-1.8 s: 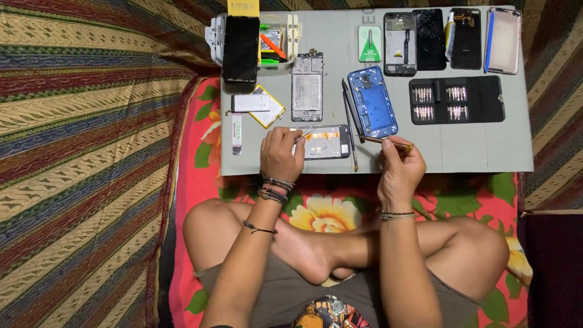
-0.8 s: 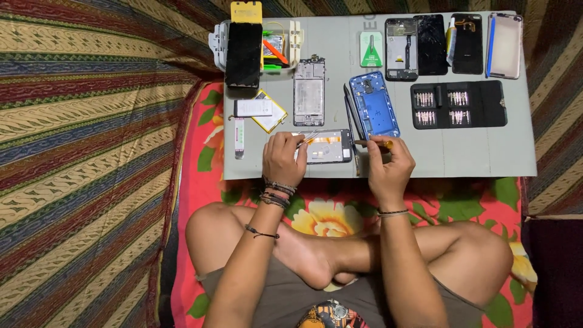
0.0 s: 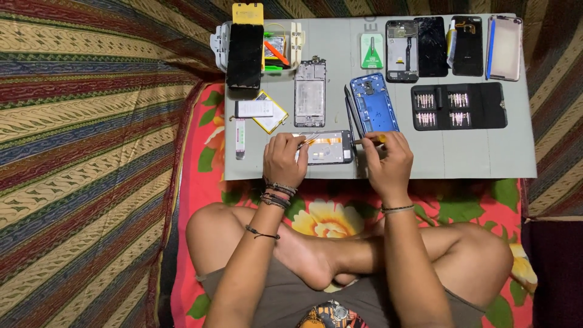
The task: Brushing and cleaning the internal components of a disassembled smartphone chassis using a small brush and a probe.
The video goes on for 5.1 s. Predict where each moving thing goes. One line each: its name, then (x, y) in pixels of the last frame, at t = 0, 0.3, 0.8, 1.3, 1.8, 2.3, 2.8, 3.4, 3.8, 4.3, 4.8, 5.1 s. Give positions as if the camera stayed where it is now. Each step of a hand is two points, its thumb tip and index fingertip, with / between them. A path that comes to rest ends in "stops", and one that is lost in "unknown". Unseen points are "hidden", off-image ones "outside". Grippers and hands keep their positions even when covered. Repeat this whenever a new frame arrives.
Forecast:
gold precision screwdriver: (371, 140) (360, 129) (361, 130) (357, 129) (359, 128) (361, 129) (359, 128) (362, 130) (365, 131) (363, 131) (355, 137) (356, 136)
right hand: (365, 136)/(367, 137) (355, 133)/(355, 131) (348, 129)/(350, 129) (353, 134)/(347, 129) (351, 132)/(352, 124) (352, 131)/(356, 124) (350, 134)/(355, 131) (356, 135)/(360, 133) (361, 132)/(366, 104) (369, 128)/(360, 108) (364, 133)/(347, 115) (366, 130)/(354, 116)

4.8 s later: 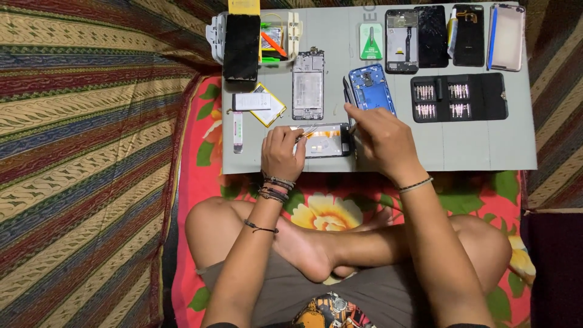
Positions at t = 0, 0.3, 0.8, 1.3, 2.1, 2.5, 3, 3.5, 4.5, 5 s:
gold precision screwdriver: (353, 129) (355, 128) (354, 128) (354, 126) hidden hidden hidden hidden (387, 134) (370, 146)
right hand: (362, 126)/(345, 108) (364, 122)/(352, 108) (358, 126)/(346, 112) (363, 124)/(352, 104) (356, 127)/(343, 112) (356, 127)/(343, 110) (356, 125)/(344, 110) (357, 126)/(345, 109) (393, 136)/(404, 117) (371, 148)/(370, 128)

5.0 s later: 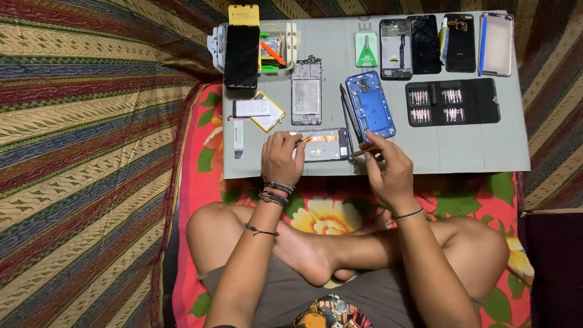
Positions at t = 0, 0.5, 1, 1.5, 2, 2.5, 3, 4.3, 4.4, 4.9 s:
gold precision screwdriver: (366, 150) (365, 150) (350, 152) (353, 152) (354, 140) (351, 139) (355, 134) (350, 130) (350, 127) (348, 125)
right hand: (368, 152)/(366, 132) (369, 152)/(365, 134) (357, 149)/(341, 139) (358, 148)/(348, 137) (357, 140)/(348, 129) (354, 138)/(342, 128) (361, 132)/(353, 119) (351, 133)/(343, 119) (354, 123)/(348, 110) (354, 122)/(343, 111)

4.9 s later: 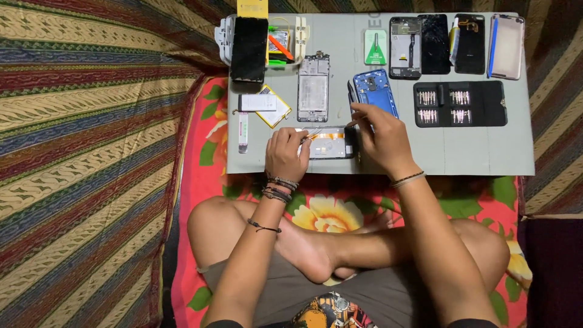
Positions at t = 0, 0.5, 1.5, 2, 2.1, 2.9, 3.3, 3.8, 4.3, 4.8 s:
gold precision screwdriver: (355, 122) (346, 117) (413, 123) (421, 123) stops
curved metal tweezers: (305, 138) (305, 138) (321, 128) (359, 121) (360, 120) (362, 125) stops
left hand: (309, 139)/(305, 136) (309, 139)/(305, 136) (323, 130)/(321, 127) (362, 125)/(357, 121) (362, 126)/(356, 121) (365, 129)/(359, 127) stops
right hand: (362, 119)/(351, 108) (347, 115)/(338, 97) (411, 131)/(407, 127) stops

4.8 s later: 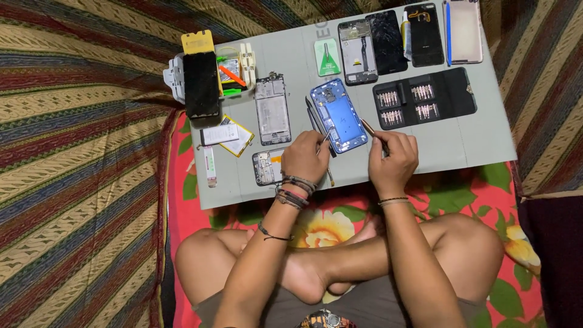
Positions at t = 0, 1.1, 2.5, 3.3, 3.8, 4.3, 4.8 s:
gold precision screwdriver: (373, 133) (366, 146) stops
curved metal tweezers: (323, 141) (284, 175) (303, 205) (301, 205) (301, 201) (299, 212) (300, 212)
thin blue-handled brush: (329, 174) (318, 145) (384, 207) (381, 208) (381, 208) (379, 210) (383, 197)
left hand: (325, 142)/(322, 142) (284, 177)/(286, 175) (305, 204)/(303, 205) (303, 206)/(301, 206) (300, 203)/(302, 201) (297, 204)/(304, 205) (300, 208)/(305, 206)
right hand: (378, 136)/(374, 135) (326, 174)/(328, 162) (335, 187)/(337, 186) (331, 190)/(332, 190) (332, 187)/(335, 185) (325, 192)/(326, 190) (338, 188)/(338, 183)

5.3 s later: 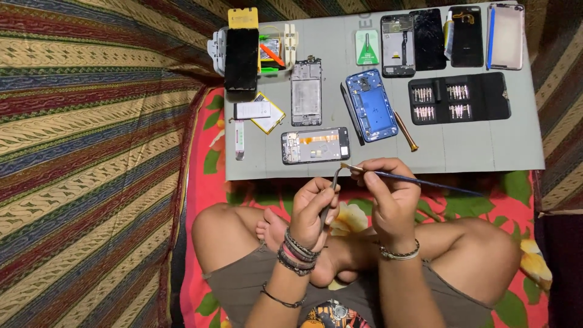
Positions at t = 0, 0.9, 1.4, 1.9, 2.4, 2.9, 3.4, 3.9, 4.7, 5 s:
thin blue-handled brush: (414, 180) (422, 184) (424, 181) (426, 186) (426, 187) (426, 186) (427, 196) (421, 197) (414, 191) (415, 193)
right hand: (368, 172)/(367, 169) (376, 175)/(376, 171) (377, 173)/(378, 171) (380, 180)/(382, 177) (380, 181)/(381, 178) (378, 180)/(378, 177) (371, 181)/(372, 180) stops

